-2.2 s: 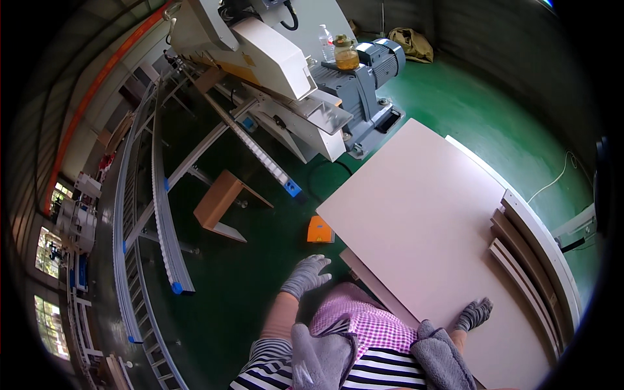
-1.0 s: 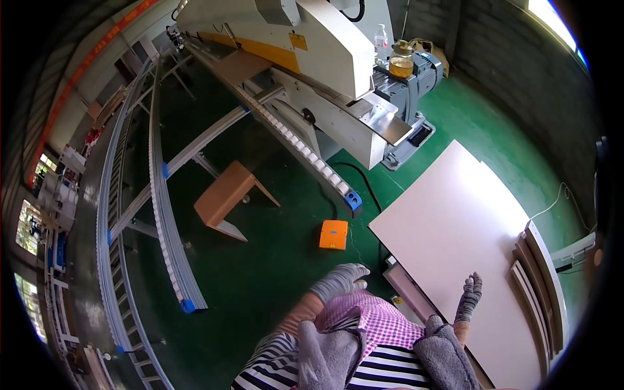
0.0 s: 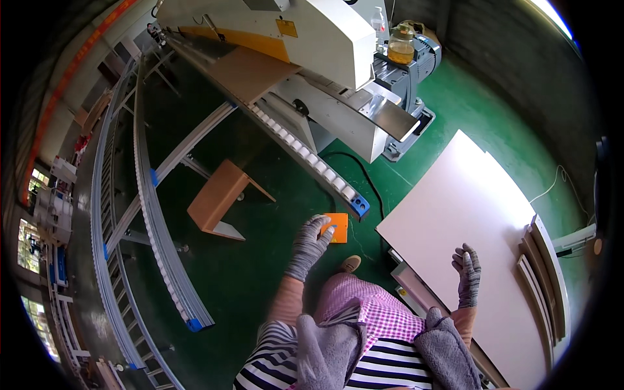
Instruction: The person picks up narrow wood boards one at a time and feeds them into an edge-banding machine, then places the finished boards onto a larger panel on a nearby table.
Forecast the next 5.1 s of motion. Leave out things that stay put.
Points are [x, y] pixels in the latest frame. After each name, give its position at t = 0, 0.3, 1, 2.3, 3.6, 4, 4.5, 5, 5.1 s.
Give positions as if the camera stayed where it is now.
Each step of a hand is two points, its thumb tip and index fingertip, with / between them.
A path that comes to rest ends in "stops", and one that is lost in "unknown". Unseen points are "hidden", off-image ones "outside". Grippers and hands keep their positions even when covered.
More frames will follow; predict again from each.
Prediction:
wide wood panel with label: [252, 73] [252, 73] [252, 73] [434, 128] hidden hidden hidden hidden hidden
left hand: [330, 230]/[327, 221] [297, 202]/[292, 192] [277, 168]/[269, 158] [321, 118]/[319, 127] [532, 358]/[526, 364] unknown
right hand: [467, 254]/[464, 246] [438, 203]/[433, 198] [379, 148]/[376, 157] [459, 263]/[452, 265] outside unknown

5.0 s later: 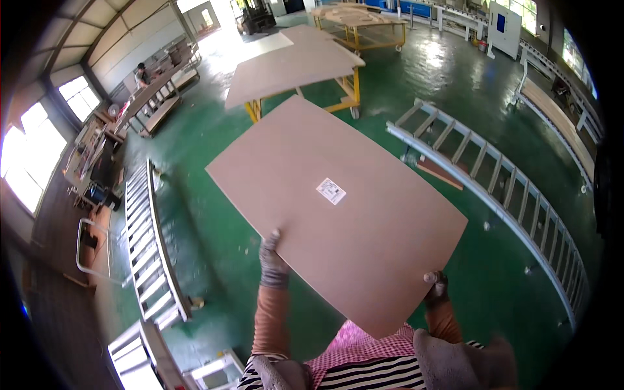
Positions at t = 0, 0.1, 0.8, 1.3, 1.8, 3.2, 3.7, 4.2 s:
wide wood panel with label: [336, 205] [347, 122] [321, 39] [314, 29] [305, 27] hidden hidden hidden
left hand: [274, 235]/[281, 224] [324, 167]/[325, 162] [317, 63]/[319, 64] [309, 56]/[305, 55] [311, 59]/[305, 57] [471, 310]/[469, 317] unknown
right hand: [432, 273]/[424, 261] [421, 203]/[419, 197] [343, 59]/[344, 59] [325, 44]/[327, 45] [312, 38]/[312, 40] [219, 365]/[221, 373] unknown

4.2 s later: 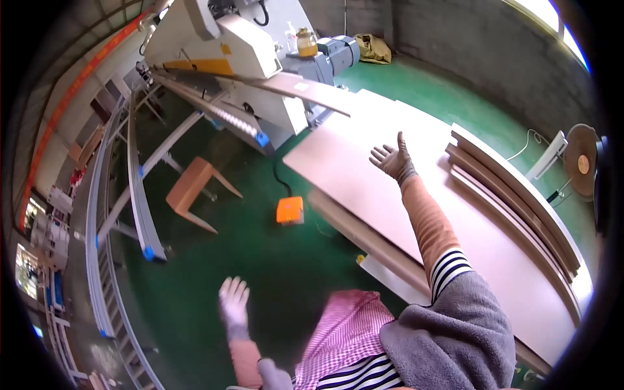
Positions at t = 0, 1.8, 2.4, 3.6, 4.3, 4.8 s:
narrow wood board: [295, 88] [380, 178] [398, 234] [370, 163] stops
left hand: [223, 296]/[231, 284] [347, 169]/[347, 164] [346, 191]/[350, 209] [268, 125]/[268, 123] stops
right hand: [402, 136]/[384, 149] [453, 278]/[459, 273] [483, 277]/[485, 278] [329, 121]/[330, 119] [335, 109]/[339, 113] [325, 95]/[330, 105]

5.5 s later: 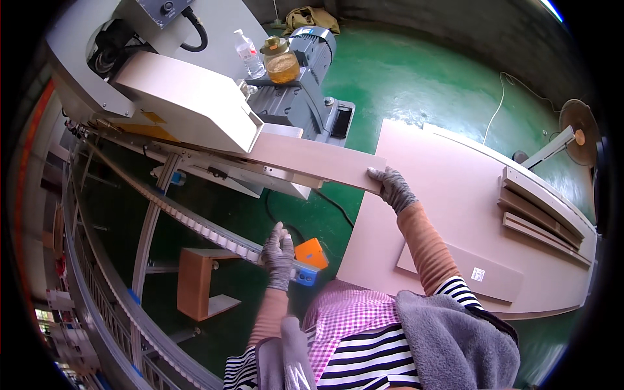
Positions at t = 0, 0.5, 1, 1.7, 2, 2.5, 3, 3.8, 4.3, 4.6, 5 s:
narrow wood board: [465, 273] [465, 273] [465, 273] [465, 273] [487, 266] hidden hidden hidden hidden hidden hidden
narrow wood board: [302, 156] [416, 230] [480, 276] [467, 274] [483, 281] [504, 285] [517, 283] stops
narrow wood board: hidden hidden hidden hidden hidden hidden hidden hidden [216, 199] [216, 199] [255, 162]
left hand: [286, 237]/[280, 225] [328, 199]/[357, 191] [424, 223]/[434, 233] [373, 238]/[372, 235] [398, 255]/[394, 246] [450, 289]/[453, 271] [388, 255]/[387, 244] [303, 249]/[297, 241] [302, 254]/[300, 244] stops
right hand: [372, 168]/[368, 166] [483, 272]/[490, 260] [504, 308]/[504, 300] [504, 294]/[511, 295] [468, 269]/[482, 256] [507, 275]/[515, 268] [459, 254]/[467, 243] [396, 231]/[395, 218] [363, 224]/[368, 191] [344, 212]/[345, 169] [320, 183]/[317, 137]

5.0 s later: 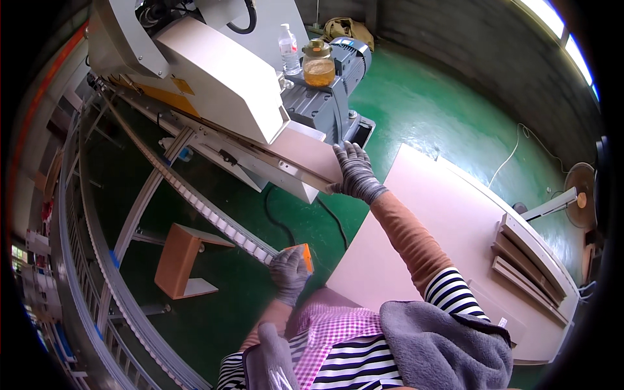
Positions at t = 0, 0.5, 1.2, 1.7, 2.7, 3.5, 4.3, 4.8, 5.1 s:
narrow wood board: [297, 151] [338, 179] [496, 304] [520, 352] [496, 320] [493, 312] stops
left hand: [302, 257]/[302, 248] [312, 252]/[304, 236] [454, 232]/[457, 226] [444, 329]/[444, 318] [446, 303]/[443, 299] [367, 264]/[368, 255] [321, 240]/[315, 221] [324, 219]/[322, 206] [303, 226]/[302, 217]
right hand: [333, 189]/[340, 145] [399, 235]/[399, 195] [437, 356]/[436, 339] [487, 344]/[491, 337] [481, 318]/[477, 325] [423, 296]/[424, 288] [399, 299]/[399, 291] [405, 303]/[408, 295] [406, 302]/[408, 292]

